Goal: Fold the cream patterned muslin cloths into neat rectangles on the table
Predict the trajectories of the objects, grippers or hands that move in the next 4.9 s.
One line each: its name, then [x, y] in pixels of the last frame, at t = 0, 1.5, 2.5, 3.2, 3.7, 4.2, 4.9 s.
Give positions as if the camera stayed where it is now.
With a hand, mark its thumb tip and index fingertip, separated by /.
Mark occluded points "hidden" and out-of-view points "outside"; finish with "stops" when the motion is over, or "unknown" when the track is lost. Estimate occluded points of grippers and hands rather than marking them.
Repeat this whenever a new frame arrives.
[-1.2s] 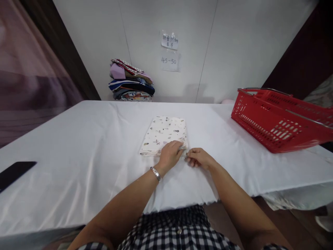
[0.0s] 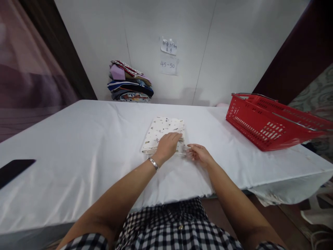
left hand: [177, 143]/[183, 138] [167, 154]/[169, 143] [143, 148]/[146, 144] [161, 148]/[161, 139] [164, 150]/[163, 141] stops
right hand: [189, 146]/[188, 146] [184, 141]/[185, 137] [178, 148]/[182, 141] [177, 147]/[179, 138] [166, 147]/[168, 139] [170, 128]/[175, 124] unknown

